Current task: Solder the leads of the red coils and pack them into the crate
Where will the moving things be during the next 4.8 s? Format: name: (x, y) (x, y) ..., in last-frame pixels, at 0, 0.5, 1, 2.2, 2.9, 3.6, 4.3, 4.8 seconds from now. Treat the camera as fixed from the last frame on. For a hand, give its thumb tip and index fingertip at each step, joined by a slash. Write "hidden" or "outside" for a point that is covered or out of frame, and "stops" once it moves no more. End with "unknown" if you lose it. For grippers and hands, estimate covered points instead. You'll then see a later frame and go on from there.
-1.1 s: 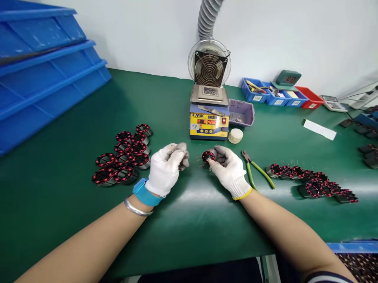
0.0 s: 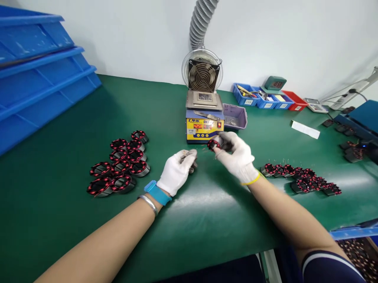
red wound ring coil: (214, 144) (208, 77) (206, 77) (202, 78) (185, 143) (209, 91) stops
left hand: (196, 152)/(194, 159) (200, 158)/(202, 160) (200, 158)/(203, 160) (200, 155)/(200, 149) (189, 151)/(179, 136) (200, 155)/(189, 138) stops
right hand: (215, 146)/(218, 133) (207, 84)/(212, 75) (208, 87)/(208, 76) (204, 88)/(205, 76) (179, 139)/(185, 146) (207, 93)/(212, 88) stops

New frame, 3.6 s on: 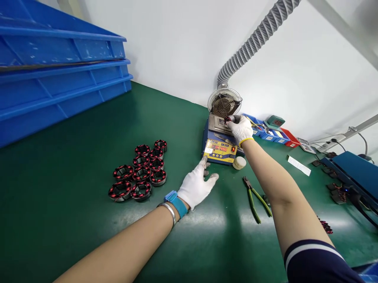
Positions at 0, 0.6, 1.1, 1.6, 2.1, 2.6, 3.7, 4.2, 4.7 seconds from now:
red wound ring coil: (229, 120) (229, 120) (228, 119) (233, 122) (239, 124) (228, 119) (290, 217) (290, 221) (290, 221)
red wound ring coil: (157, 165) (157, 165) (157, 165) (157, 165) (157, 165) (157, 165) hidden hidden (196, 174)
left hand: (216, 175)/(206, 157) (216, 175)/(208, 157) (216, 175)/(208, 158) (216, 176)/(209, 159) (218, 182)/(214, 165) (217, 180)/(213, 164) (215, 182)/(210, 171) unknown

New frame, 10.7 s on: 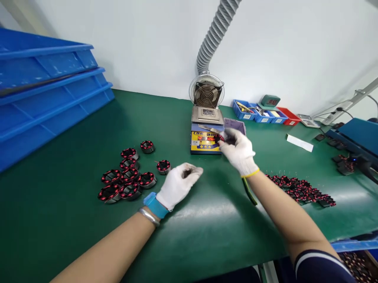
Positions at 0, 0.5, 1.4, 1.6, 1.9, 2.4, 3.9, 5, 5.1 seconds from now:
red wound ring coil: (220, 138) (210, 96) (209, 97) (195, 126) (182, 153) hidden (224, 116) hidden hidden
red wound ring coil: (164, 167) (164, 167) (164, 167) (164, 167) (164, 167) (164, 167) (164, 167) (191, 173) (190, 171)
left hand: (201, 171)/(199, 172) (205, 171)/(203, 174) (202, 167)/(202, 163) (196, 162)/(191, 149) (187, 161)/(177, 148) (200, 166)/(191, 149) (199, 167)/(194, 152) (194, 177)/(191, 153) (197, 179)/(191, 152)
right hand: (219, 141)/(223, 129) (210, 104)/(210, 94) (207, 103)/(209, 93) (195, 127)/(199, 116) (182, 151)/(185, 156) unknown

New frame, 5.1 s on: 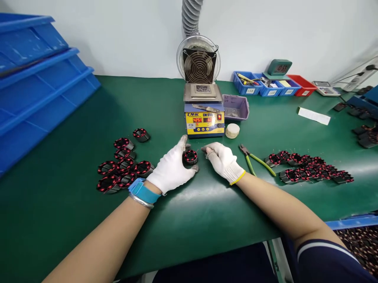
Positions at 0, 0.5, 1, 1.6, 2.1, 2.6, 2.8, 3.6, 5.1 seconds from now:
red wound ring coil: (190, 157) (195, 157) (197, 155) (202, 149) (203, 148) (208, 84) (204, 70) (199, 68) (203, 80)
left hand: (197, 164)/(187, 136) (199, 160)/(199, 143) (195, 162)/(195, 164) (186, 152)/(187, 161) (181, 149)/(182, 155) (193, 145)/(196, 149) (197, 148)/(199, 151) (194, 145)/(195, 142) (196, 148)/(192, 137)
right hand: (207, 149)/(202, 150) (197, 157)/(197, 143) (197, 157)/(200, 142) (200, 151)/(205, 139) (201, 150)/(207, 138) (208, 89)/(210, 72) (204, 78)/(202, 61) (197, 75)/(199, 60) (200, 82)/(205, 78)

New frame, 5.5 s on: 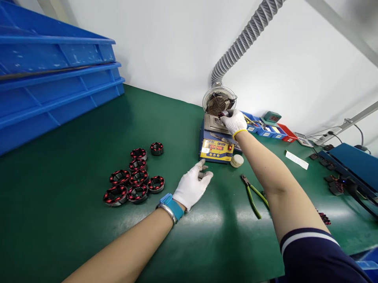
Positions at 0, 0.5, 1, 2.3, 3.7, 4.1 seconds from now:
red wound ring coil: (224, 115) (228, 115) (282, 210) hidden hidden hidden
red wound ring coil: (156, 184) (156, 184) (156, 184) (156, 184) (198, 179) (195, 178)
green-handled cutting pliers: (252, 194) (252, 194) (252, 194) (250, 179) stops
left hand: (210, 173)/(205, 161) (210, 173)/(205, 161) (211, 177)/(205, 165) (211, 192)/(207, 177) (204, 178)/(202, 169) (198, 187)/(201, 163)
right hand: (222, 117)/(224, 114) (225, 116)/(227, 115) (281, 206)/(271, 200) (252, 201)/(259, 186) (206, 197)/(210, 178) (207, 193)/(210, 176)

